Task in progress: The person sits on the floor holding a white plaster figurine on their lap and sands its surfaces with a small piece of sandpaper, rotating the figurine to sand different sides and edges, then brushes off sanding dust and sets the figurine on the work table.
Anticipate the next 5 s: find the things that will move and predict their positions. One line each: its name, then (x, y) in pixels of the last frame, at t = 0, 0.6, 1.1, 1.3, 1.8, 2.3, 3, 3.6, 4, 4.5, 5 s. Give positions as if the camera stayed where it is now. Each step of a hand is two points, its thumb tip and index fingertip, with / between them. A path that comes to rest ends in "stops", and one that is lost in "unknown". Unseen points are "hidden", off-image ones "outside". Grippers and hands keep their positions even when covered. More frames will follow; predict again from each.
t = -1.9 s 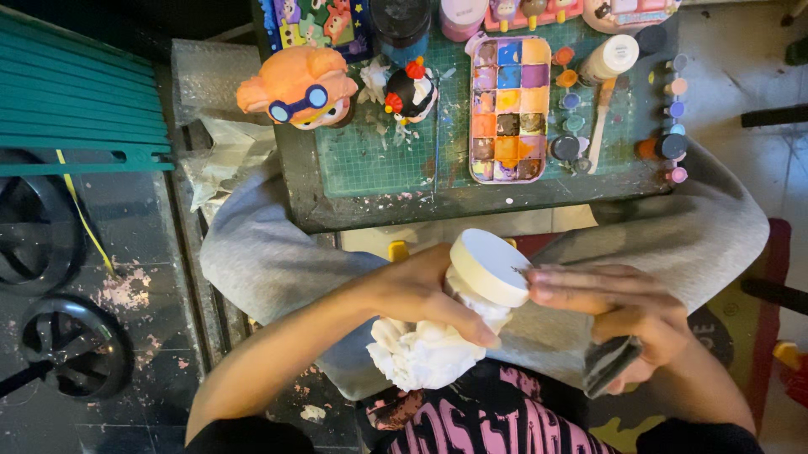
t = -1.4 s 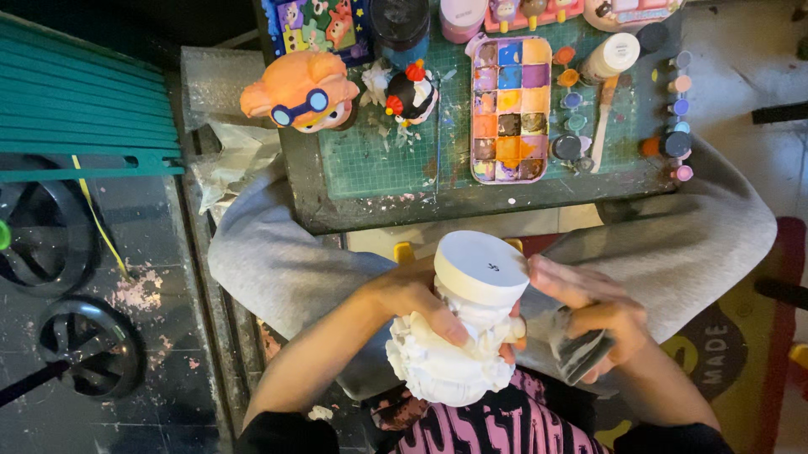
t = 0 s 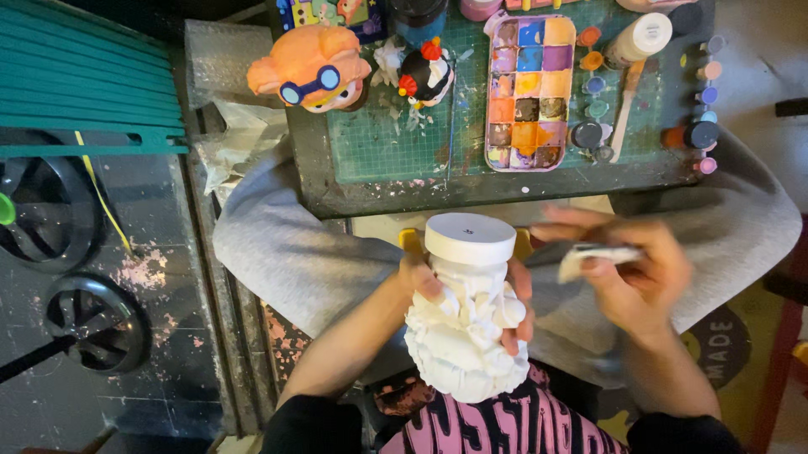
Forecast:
white plaster figurine: (468, 308) (473, 303) (477, 302) (477, 301) (477, 299) (476, 303) (471, 292) (482, 252) (481, 260) (471, 261) (473, 267)
folded piece of sandpaper: (596, 259) (537, 274) (544, 270) (545, 277) (544, 262) (536, 269) (525, 246) (571, 252) (579, 281) (564, 270) (519, 255)
left hand: (432, 295)/(517, 297) (450, 303)/(524, 295) (455, 303)/(526, 289) (456, 306)/(524, 291) (458, 296)/(526, 288) (451, 290)/(522, 292) (444, 260)/(516, 269) (464, 230)/(490, 210) (466, 228)/(477, 238) (484, 276)/(482, 229) (491, 296)/(481, 227)
right hand: (596, 259)/(599, 238) (552, 277)/(546, 246) (558, 274)/(550, 242) (569, 275)/(553, 250) (571, 272)/(552, 243) (566, 269)/(550, 243) (552, 252)/(539, 227) (574, 244)/(548, 228) (585, 265)/(562, 242) (566, 267)/(544, 239) (557, 253)/(541, 238)

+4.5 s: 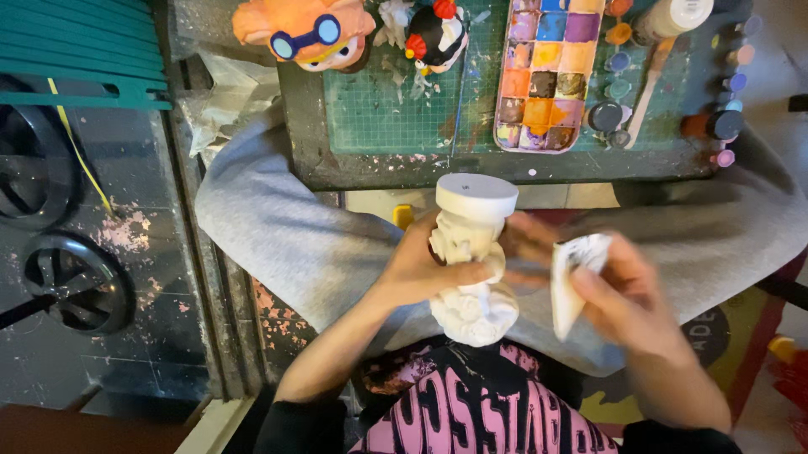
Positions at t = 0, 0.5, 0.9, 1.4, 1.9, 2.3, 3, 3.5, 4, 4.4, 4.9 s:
folded piece of sandpaper: (574, 277) (528, 259) (524, 254) (532, 259) (530, 256) (532, 253) (519, 251) (517, 251) (526, 245) (519, 246) (528, 244)
left hand: (486, 275)/(486, 223) (493, 298)/(486, 222) (499, 296)/(486, 225) (503, 298)/(485, 224) (503, 297)/(488, 226) (503, 295)/(483, 224) (495, 290)/(482, 222) (493, 287)/(472, 218) (494, 286)/(476, 221) (494, 286)/(475, 221) (495, 276)/(490, 226)
right hand: (577, 274)/(556, 243) (569, 259)/(555, 244) (562, 263)/(542, 241) (566, 273)/(553, 247) (568, 273)/(551, 244) (568, 264)/(552, 244) (557, 267)/(543, 239) (553, 270)/(540, 241) (557, 259)/(548, 237) (550, 261)/(540, 237) (563, 260)/(550, 232)

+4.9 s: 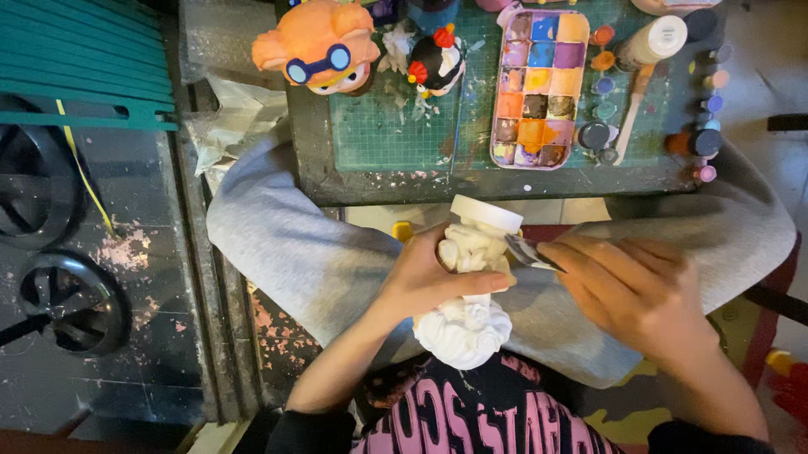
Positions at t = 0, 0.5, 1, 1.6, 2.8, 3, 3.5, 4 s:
white plaster figurine: (471, 280) (476, 284) (473, 278) (465, 276) (469, 268) (463, 264) (459, 281) (454, 286)
folded piece of sandpaper: (532, 255) (513, 242) (526, 242) (563, 250) (527, 253) (537, 260) (559, 260) (541, 242)
left hand: (501, 286)/(494, 239) (501, 286)/(499, 255) (506, 292)/(495, 242) (498, 284)/(487, 239) (503, 286)/(465, 225) (497, 278)/(462, 222) (479, 276)/(478, 242) (445, 253)/(479, 244)
right hand: (566, 270)/(552, 243) (539, 260)/(534, 239) (538, 251)/(541, 232) (568, 254)/(586, 242) (559, 275)/(548, 247) (566, 274)/(559, 252) (575, 270)/(581, 250) (546, 245)/(559, 232)

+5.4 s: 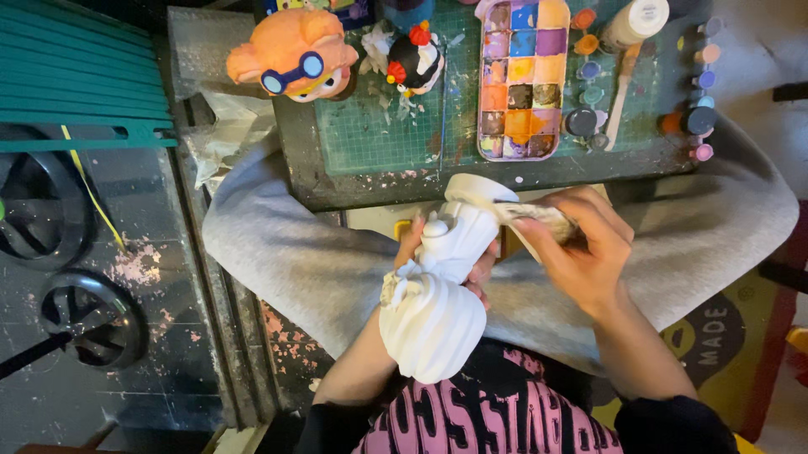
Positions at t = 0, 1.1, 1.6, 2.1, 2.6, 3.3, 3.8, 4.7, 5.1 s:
white plaster figurine: (447, 277) (455, 286) (437, 288) (443, 291) (457, 284) (450, 283) (491, 346) (479, 309) (479, 298)
folded piece of sandpaper: (535, 221) (542, 228) (541, 237) (554, 204) (539, 214) (566, 225) (588, 283) (605, 353) (580, 376)
left hand: (414, 211)/(491, 235) (433, 234)/(494, 256) (413, 240)/(479, 254) (415, 239)/(484, 259) (436, 231)/(487, 236) (439, 253)/(457, 242) (491, 403)/(506, 297) (494, 344)/(471, 259) (427, 267)/(501, 264)
right hand: (522, 222)/(549, 202) (528, 227)/(544, 210) (524, 230)/(536, 215) (542, 203)/(551, 192) (525, 217)/(532, 204) (557, 221)/(563, 210) (586, 280)/(576, 265) (601, 334)/(580, 317) (584, 363)/(571, 360)

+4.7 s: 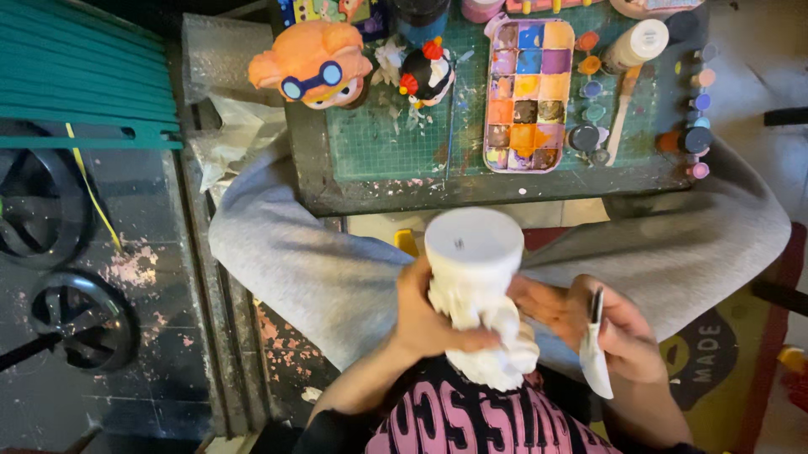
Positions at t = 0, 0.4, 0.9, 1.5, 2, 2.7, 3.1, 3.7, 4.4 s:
white plaster figurine: (480, 303) (479, 295) (490, 294) (475, 285) (496, 278) (477, 300) (486, 307) (491, 312) (479, 309)
folded piece of sandpaper: (595, 343) (572, 363) (575, 346) (566, 361) (591, 351) (567, 251) (537, 231) (523, 235) (546, 237)
left hand: (493, 335)/(473, 257) (431, 264)/(499, 265) (443, 261)/(513, 260) (445, 248)/(495, 235) (445, 267)/(464, 232) (466, 272)/(489, 263) (478, 277)/(499, 266) (487, 284)/(506, 281) (472, 281)/(487, 270)
right hand: (592, 325)/(572, 310) (576, 350)/(564, 350) (594, 323)/(570, 325) (583, 357)/(561, 354) (617, 350)/(595, 351) (563, 255)/(574, 236) (526, 237)/(538, 221) (524, 249)/(519, 222) (538, 242)/(539, 217)

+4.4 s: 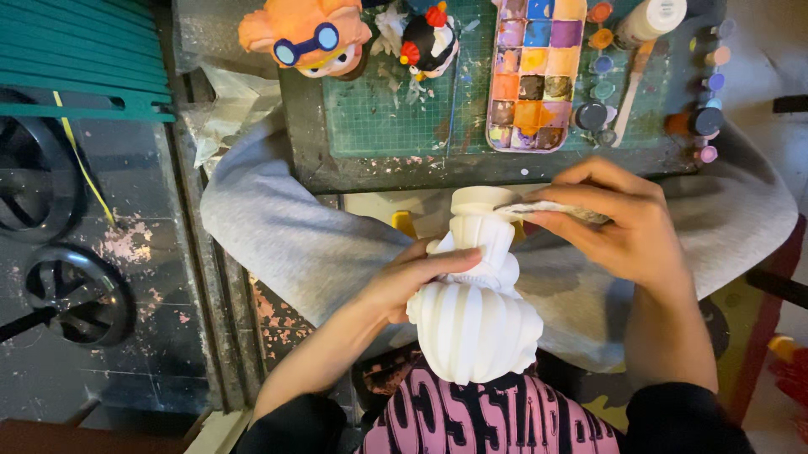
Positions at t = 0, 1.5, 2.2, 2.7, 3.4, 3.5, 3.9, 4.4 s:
white plaster figurine: (477, 285) (474, 266) (476, 273) (477, 270) (470, 262) (473, 264) (466, 263) (464, 269)
folded piece of sandpaper: (550, 211) (515, 197) (509, 206) (532, 213) (573, 218) (542, 218) (550, 216) (544, 230)
left hand: (472, 256)/(487, 246) (468, 242)/(480, 220) (479, 249)/(485, 224) (485, 249)/(477, 224) (467, 241)/(480, 226) (469, 242)/(480, 226) (462, 245)/(469, 221) (456, 267)/(467, 222)
right hand: (541, 217)/(543, 190) (523, 206)/(507, 190) (522, 212)/(511, 194) (554, 220)/(548, 202) (564, 216)/(575, 197) (546, 223)/(556, 209) (546, 214)/(550, 199) (560, 236)/(554, 221)

